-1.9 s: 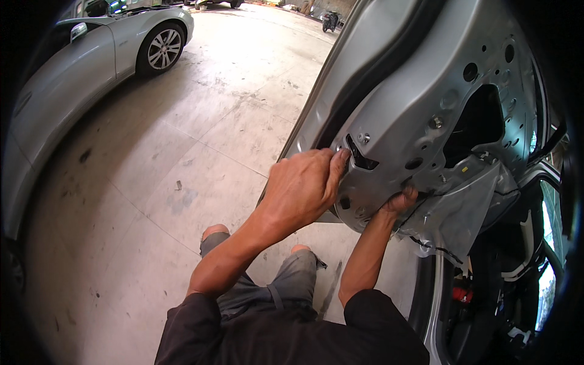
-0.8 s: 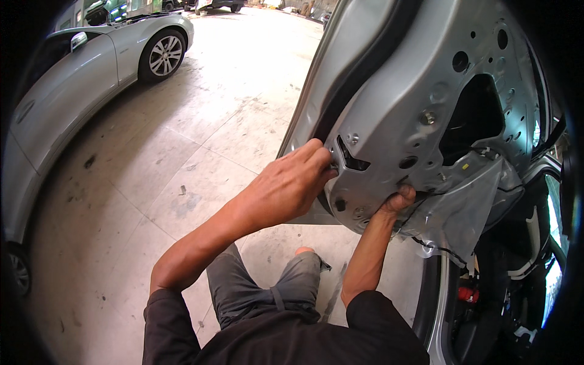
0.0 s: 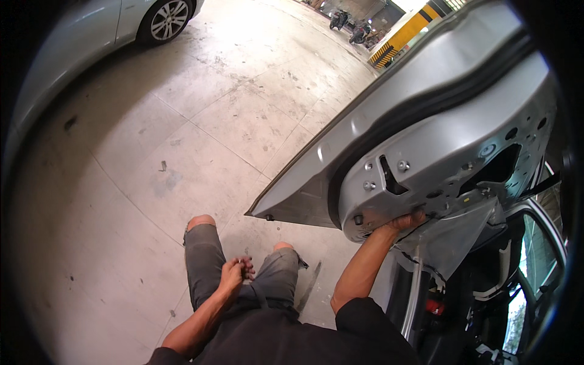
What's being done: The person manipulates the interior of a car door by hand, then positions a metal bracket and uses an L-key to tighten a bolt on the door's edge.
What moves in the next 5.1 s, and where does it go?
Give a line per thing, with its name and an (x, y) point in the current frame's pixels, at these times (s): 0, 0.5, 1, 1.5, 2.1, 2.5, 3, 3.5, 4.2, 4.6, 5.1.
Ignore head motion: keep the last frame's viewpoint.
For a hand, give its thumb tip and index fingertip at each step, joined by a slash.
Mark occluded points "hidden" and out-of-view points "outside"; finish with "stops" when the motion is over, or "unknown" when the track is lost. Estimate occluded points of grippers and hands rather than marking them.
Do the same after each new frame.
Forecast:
left hand: (243, 263)/(249, 260) (325, 177)/(329, 167) (364, 172)/(368, 158) (346, 172)/(369, 163) (353, 171)/(366, 161) (348, 167)/(366, 156) (343, 166)/(362, 157) (354, 169)/(359, 157) (393, 358)/(400, 346) (394, 303)/(395, 303) (309, 288)/(318, 280)

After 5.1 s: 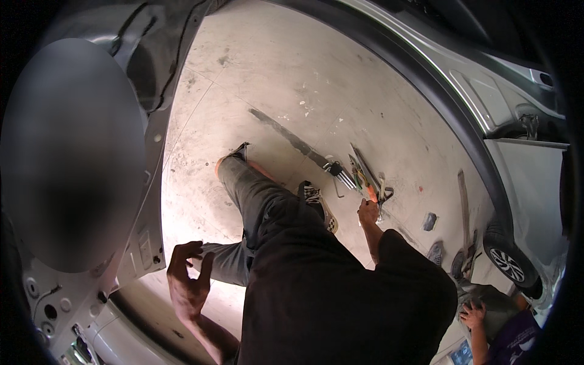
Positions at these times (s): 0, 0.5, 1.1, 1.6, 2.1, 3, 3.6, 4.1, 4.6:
silver L-key: hidden hidden hidden (185, 246) (153, 297) (162, 290) (128, 307) (109, 309) (106, 310)
left hand: (208, 257)/(198, 245) (195, 248)/(190, 239) (219, 254)/(213, 247) (199, 262)/(178, 259) (167, 307)/(156, 304) (172, 300)/(167, 295) (140, 321)/(134, 309) (121, 323)/(116, 309) (118, 324)/(114, 309)
right hand: (363, 199)/(362, 206) (333, 196)/(340, 194) (332, 194)/(340, 188) (178, 237)/(178, 232) (93, 238)/(77, 213) (75, 222)/(62, 203) (78, 201)/(61, 183) (72, 181)/(60, 165) (75, 180)/(60, 163)

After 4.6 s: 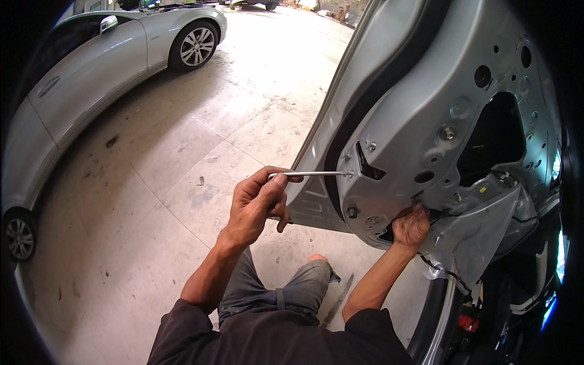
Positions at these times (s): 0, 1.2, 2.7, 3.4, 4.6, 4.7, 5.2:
silver L-key: (308, 173) (313, 158) hidden (318, 194) (325, 161) (320, 161) (316, 144)
silver latch bolt: (349, 173) (347, 171) (336, 166) (339, 165) (342, 168) (340, 169) (345, 171)
left hand: (279, 176)/(296, 179) (288, 141)/(306, 165) (280, 183)/(265, 180) (327, 161)/(322, 184) (326, 143)/(317, 138) (323, 146)/(318, 143) (295, 163)/(303, 150)
right hand: (417, 208)/(422, 184) (417, 203)/(417, 181) (413, 200)/(415, 179) (406, 199)/(415, 177) (407, 201)/(413, 178) (406, 201)/(414, 178) (411, 199)/(410, 177)

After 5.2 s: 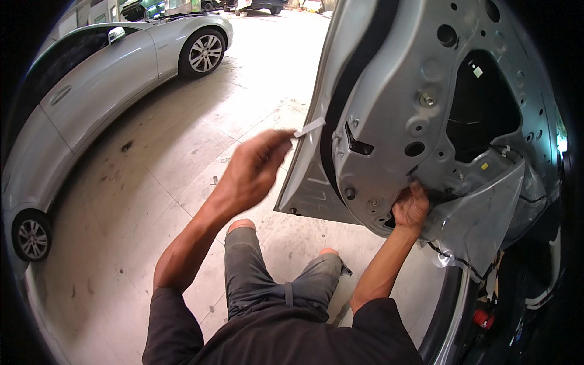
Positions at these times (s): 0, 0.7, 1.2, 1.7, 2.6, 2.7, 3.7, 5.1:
silver L-key: (308, 129) (314, 146) (298, 141) (311, 151) (307, 148) (304, 149) (295, 151) (302, 156)
left hand: (289, 147)/(297, 136) (307, 144)/(313, 145) (275, 138)/(304, 137) (277, 141)/(299, 130) (274, 155)/(294, 138) (275, 160)/(293, 141) (257, 145)/(285, 128) (264, 159)/(282, 161)

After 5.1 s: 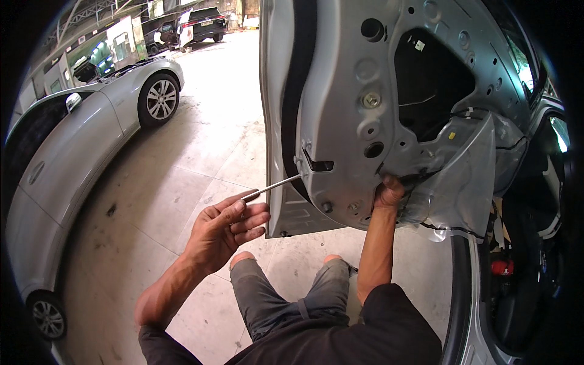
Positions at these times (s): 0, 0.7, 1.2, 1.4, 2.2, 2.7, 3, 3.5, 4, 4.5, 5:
left hand: (238, 201)/(255, 195) (240, 188)/(241, 169) (244, 185)/(248, 174) (238, 197)/(252, 181) (229, 183)/(245, 166) (238, 179)/(248, 171) (245, 195)/(254, 185) (238, 196)/(254, 173) (237, 192)/(253, 169) (237, 173)/(245, 166) (250, 206)/(258, 183)

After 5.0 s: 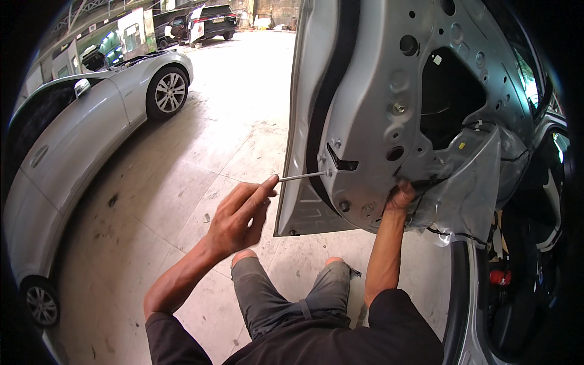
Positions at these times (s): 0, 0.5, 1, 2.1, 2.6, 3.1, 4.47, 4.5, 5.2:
left hand: (268, 202)/(279, 178) (257, 189)/(276, 178) (263, 178)/(270, 174) (268, 198)/(285, 184) (268, 191)/(280, 171) (260, 173)/(274, 172) (258, 179)/(276, 166) (257, 179)/(274, 165) (260, 175)/(273, 170)

